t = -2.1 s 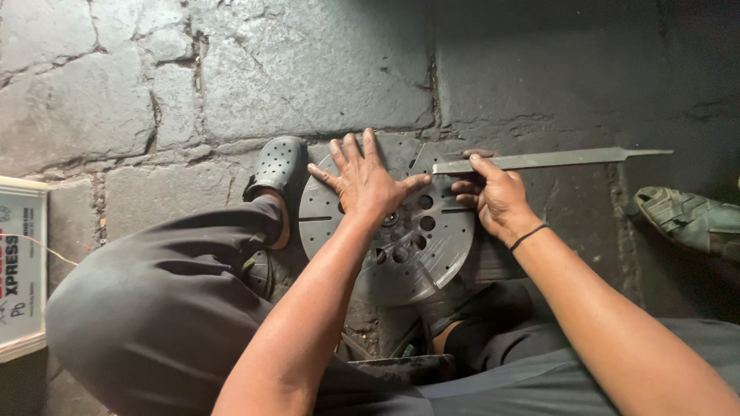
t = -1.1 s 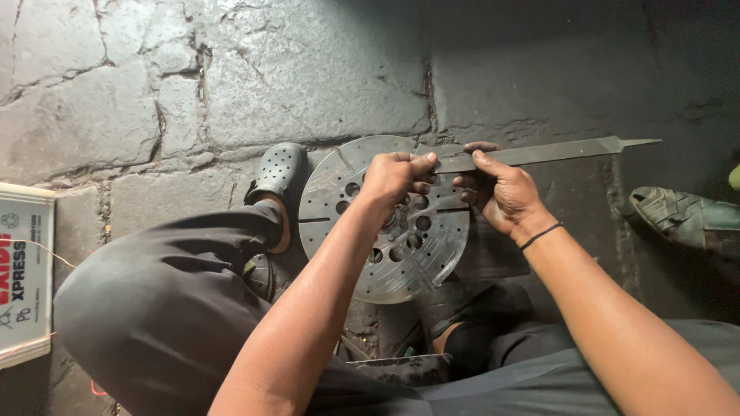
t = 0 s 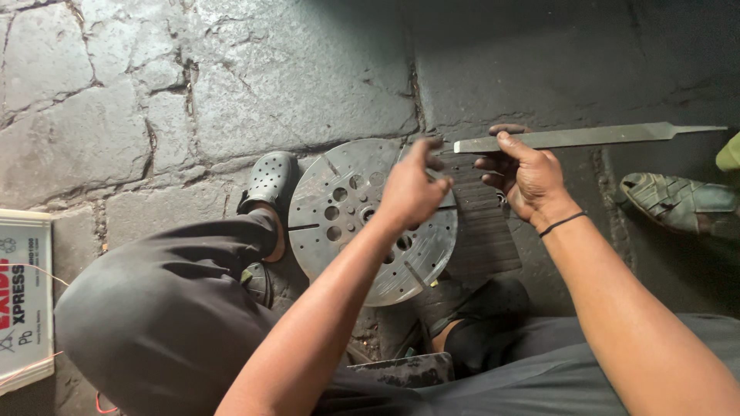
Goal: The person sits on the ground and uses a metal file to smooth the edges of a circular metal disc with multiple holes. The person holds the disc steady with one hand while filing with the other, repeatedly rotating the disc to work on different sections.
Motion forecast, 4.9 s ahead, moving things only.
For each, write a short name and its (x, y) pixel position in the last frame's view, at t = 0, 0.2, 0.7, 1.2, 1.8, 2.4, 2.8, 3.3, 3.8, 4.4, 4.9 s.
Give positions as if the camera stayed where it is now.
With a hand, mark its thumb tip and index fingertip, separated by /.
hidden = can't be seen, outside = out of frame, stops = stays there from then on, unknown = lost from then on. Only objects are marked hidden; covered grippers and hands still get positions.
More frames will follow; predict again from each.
long flat metal file: (587, 136) (590, 126) (562, 128) (542, 130) (508, 125) (497, 118) (505, 104) (502, 113) (516, 138) (528, 147) (532, 154)
left hand: (453, 174)/(440, 154) (385, 136)/(372, 139) (342, 154)/(318, 173) (350, 147)/(323, 167) (352, 147)/(325, 166) (355, 145)/(327, 164) (355, 145)/(329, 166) (358, 147)/(330, 168) (354, 145)/(328, 163) stops
right hand: (502, 134)/(494, 132) (487, 147)/(484, 140) (461, 163)/(460, 157) (435, 174)/(434, 170) (420, 190)/(416, 186) (421, 190)/(418, 188) (422, 184)/(420, 183) (422, 188)/(420, 185) (421, 197)/(419, 194) (422, 191)/(418, 187) (419, 190)/(414, 188)

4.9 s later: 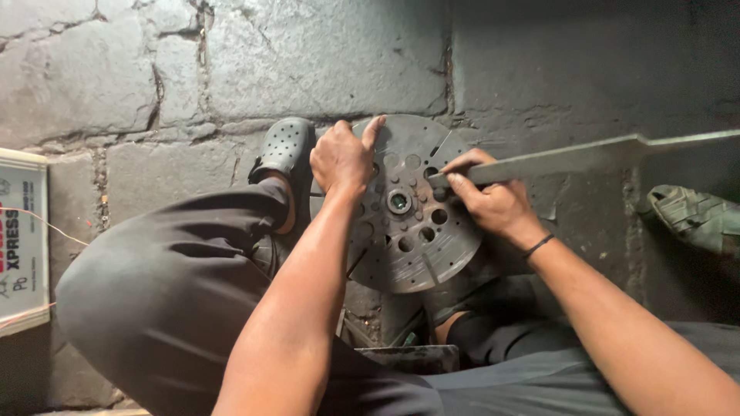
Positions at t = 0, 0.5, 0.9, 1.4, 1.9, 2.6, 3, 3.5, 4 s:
long flat metal file: (580, 156) (575, 137) (588, 153) (566, 125) (552, 120) (594, 110) (573, 95) (585, 111) (579, 88)
left hand: (380, 122)/(346, 137) (381, 121)/(347, 138) (379, 124)/(347, 141) (380, 122)/(347, 141) (380, 121)/(347, 138) (380, 120)/(347, 137) (380, 120)/(348, 136) (380, 121)/(348, 137) (365, 117)/(335, 129)
right hand: (450, 181)/(444, 178) (450, 182)/(447, 177) (447, 184)/(441, 182) (449, 179)/(446, 173) (448, 190)/(443, 184) (469, 158)/(465, 156) (459, 167)/(456, 163) (461, 163)/(459, 158) (488, 146)/(483, 154)

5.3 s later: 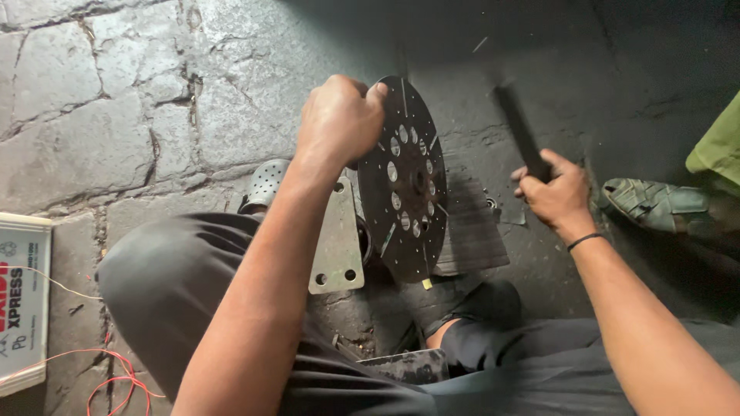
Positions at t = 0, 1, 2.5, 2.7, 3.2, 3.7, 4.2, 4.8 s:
perforated round metal disc: (404, 179) (403, 173) (376, 205) (377, 202) (376, 203) (378, 199) (378, 207) (378, 210)
long flat metal file: (518, 131) (498, 201) (481, 103) (478, 102) (436, 107) (451, 104) (472, 98) (443, 106)
left hand: (382, 85)/(366, 104) (378, 80)/(365, 89) (322, 154)/(305, 160) (351, 163)/(316, 160) (367, 167)/(330, 145) (368, 164)/(331, 142) (367, 170)/(330, 150) (369, 173)/(328, 151)
right hand: (524, 175)/(520, 171) (532, 214)/(530, 205) (460, 98)/(460, 123) (451, 100)/(450, 123) (417, 107)/(417, 130) (432, 103)/(431, 129) (438, 102)/(435, 127) (419, 120)/(422, 144)

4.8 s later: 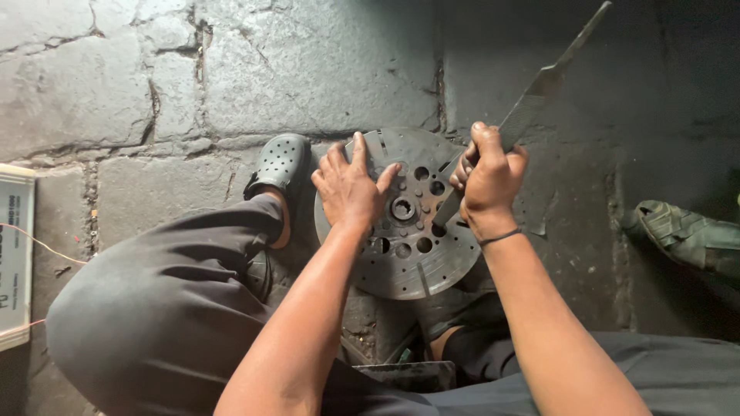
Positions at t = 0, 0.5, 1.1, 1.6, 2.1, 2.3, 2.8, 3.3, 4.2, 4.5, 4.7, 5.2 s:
long flat metal file: (515, 112) (515, 117) (518, 119) (524, 127) (584, 150) (641, 159) (582, 194) (501, 220) (484, 234) (471, 222) (471, 179) (528, 226)
left hand: (397, 166)/(353, 133) (384, 167)/(352, 138) (384, 158)/(347, 137) (317, 132)/(316, 148) (325, 130)/(319, 148) (327, 133)/(321, 140) (359, 150)/(329, 145) (347, 157)/(319, 160) (376, 142)/(338, 148) (375, 140)/(342, 150) (376, 142)/(343, 151) (379, 145)/(347, 147)
right hand: (480, 123)/(478, 154) (470, 126)/(473, 154) (473, 127)/(477, 157) (480, 131)/(479, 155) (597, 112)/(554, 146) (640, 120)/(602, 136) (556, 211)/(544, 187) (518, 240)/(495, 208) (479, 249)/(486, 201) (469, 239)/(474, 197) (463, 191)/(472, 158) (513, 241)/(528, 218)

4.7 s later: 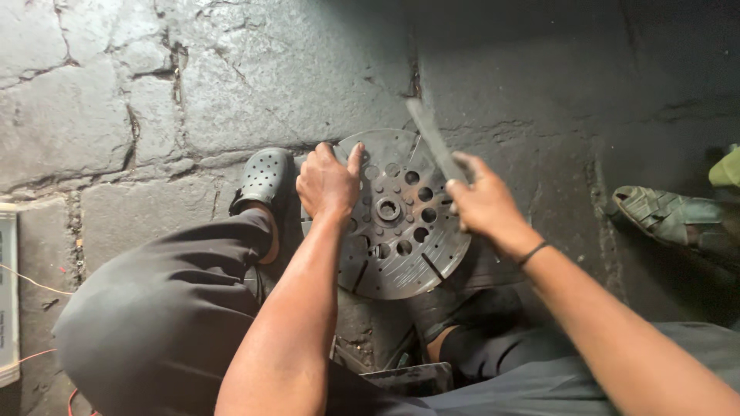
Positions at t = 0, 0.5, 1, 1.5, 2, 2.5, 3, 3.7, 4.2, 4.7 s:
long flat metal file: (453, 173) (511, 214) (494, 212) (467, 220) (466, 220) (477, 228) (489, 226) (543, 165) (497, 99) (456, 67)
left hand: (360, 147)/(329, 158) (363, 149)/(334, 154) (409, 193)/(356, 135) (390, 182)/(356, 138) (343, 151)/(321, 160) (345, 156)/(321, 151) (345, 154)/(324, 160) (355, 158)/(333, 154) (365, 159)/(332, 156) (376, 159)/(331, 164)
right hand: (447, 185)/(452, 154) (498, 229)/(510, 206) (480, 225)/(493, 208) (462, 237)/(483, 212) (468, 233)/(481, 214) (468, 239)/(478, 228) (476, 229)/(484, 221) (509, 187)/(499, 167) (504, 67)/(471, 76) outside/(465, 27)

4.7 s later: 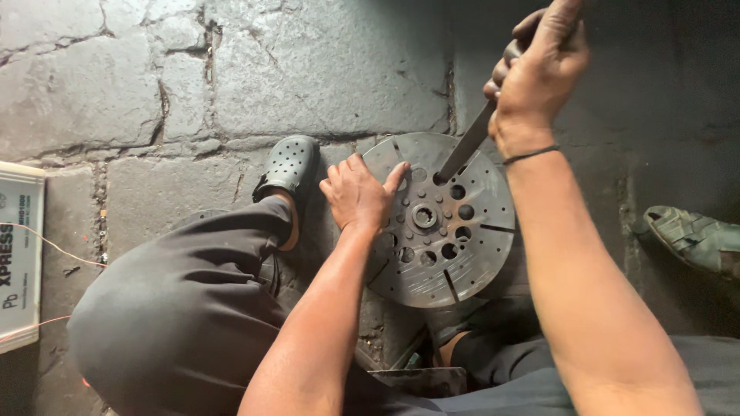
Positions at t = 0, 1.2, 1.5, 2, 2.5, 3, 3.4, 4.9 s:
long flat metal file: (515, 81) (548, 94) (556, 100) (565, 99) (533, 112) (562, 203) (555, 216) (557, 248)
left hand: (407, 165)/(358, 165) (405, 169)/(355, 164) (405, 168)/(354, 160) (406, 167)/(355, 163) (408, 170)/(358, 167) (407, 167)/(357, 164) (404, 171)/(357, 162) (389, 161)/(354, 157)
right hand: outside/(529, 37) (601, 46)/(550, 76) (608, 64)/(557, 88) (615, 68)/(566, 86) (542, 89)/(506, 106) (610, 183)/(573, 188) (561, 194)/(520, 224) (554, 268)/(539, 210)

